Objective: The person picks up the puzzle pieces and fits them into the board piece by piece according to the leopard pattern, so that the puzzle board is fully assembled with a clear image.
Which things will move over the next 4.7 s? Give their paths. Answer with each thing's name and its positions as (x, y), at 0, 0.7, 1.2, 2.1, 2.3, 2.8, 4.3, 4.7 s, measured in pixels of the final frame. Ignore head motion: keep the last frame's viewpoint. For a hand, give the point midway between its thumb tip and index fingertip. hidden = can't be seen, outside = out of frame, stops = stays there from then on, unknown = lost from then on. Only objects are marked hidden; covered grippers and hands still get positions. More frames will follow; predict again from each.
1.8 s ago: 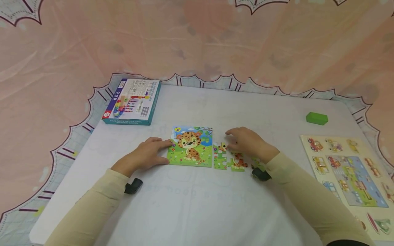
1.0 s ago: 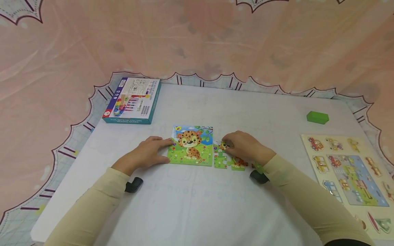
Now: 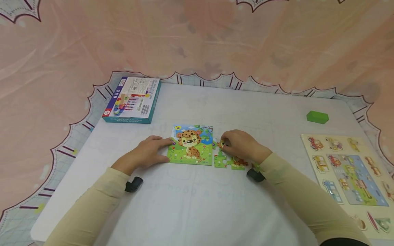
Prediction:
green and orange leopard cheek jigsaw piece: (219, 146) (219, 141) (217, 142) (200, 141) (193, 141) (187, 142) (180, 141) (179, 141)
right hand: (218, 145) (220, 142) (215, 142) (199, 142) (196, 142) (190, 142) (180, 142) (179, 142)

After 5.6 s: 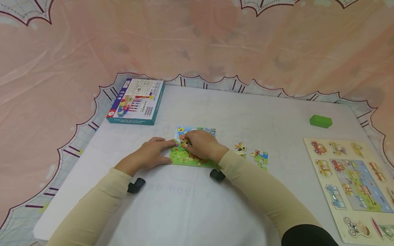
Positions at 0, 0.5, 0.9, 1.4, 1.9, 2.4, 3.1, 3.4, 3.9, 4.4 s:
right hand: (181, 143) (181, 142) (181, 143) (180, 143) (180, 143) (180, 143) (181, 143) (183, 147) (200, 144) (218, 145)

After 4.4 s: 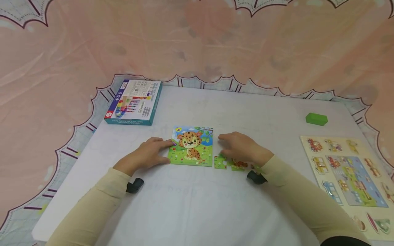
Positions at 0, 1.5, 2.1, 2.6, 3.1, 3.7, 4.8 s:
leopard nose and mouth jigsaw piece: hidden (237, 147) (236, 146) (233, 143) (233, 142) (233, 143) (229, 142)
right hand: (215, 144) (233, 147) (232, 147) (231, 144) (231, 143) (232, 144) (228, 142)

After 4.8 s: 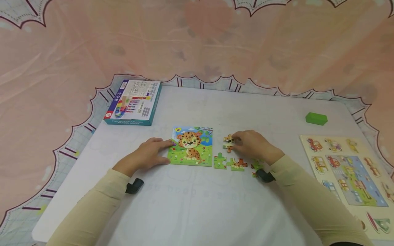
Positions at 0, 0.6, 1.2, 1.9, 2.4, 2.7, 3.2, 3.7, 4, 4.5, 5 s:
leopard nose and mouth jigsaw piece: (229, 142) (220, 141) (212, 141) (206, 143) (200, 143) (197, 143) (194, 143) stops
right hand: (228, 142) (220, 142) (213, 142) (207, 142) (202, 143) (200, 143) (196, 143) stops

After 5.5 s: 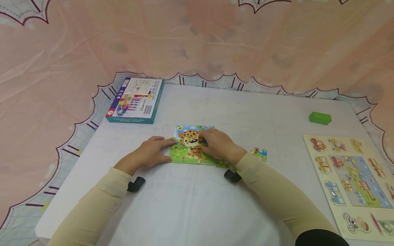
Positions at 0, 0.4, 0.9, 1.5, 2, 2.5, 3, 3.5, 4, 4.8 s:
right hand: (195, 143) (194, 143) (193, 143) (191, 143) (187, 142) (187, 144) (187, 144) (188, 145) (188, 144) (190, 141)

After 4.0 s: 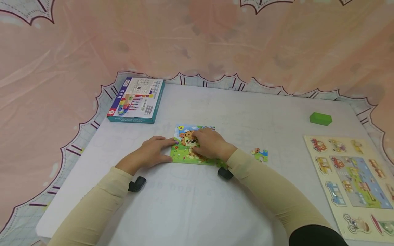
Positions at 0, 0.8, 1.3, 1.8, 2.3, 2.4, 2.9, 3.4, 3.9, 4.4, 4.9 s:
blue and green jigsaw piece with orange patch: (261, 154) (261, 154) (261, 154) hidden hidden hidden (260, 152) (259, 153) (259, 153) (258, 149) (251, 146)
right hand: (188, 144) (191, 141) (209, 143) (227, 146) (241, 148) (243, 149) (251, 151) (257, 152) (259, 153) (257, 150) (251, 147)

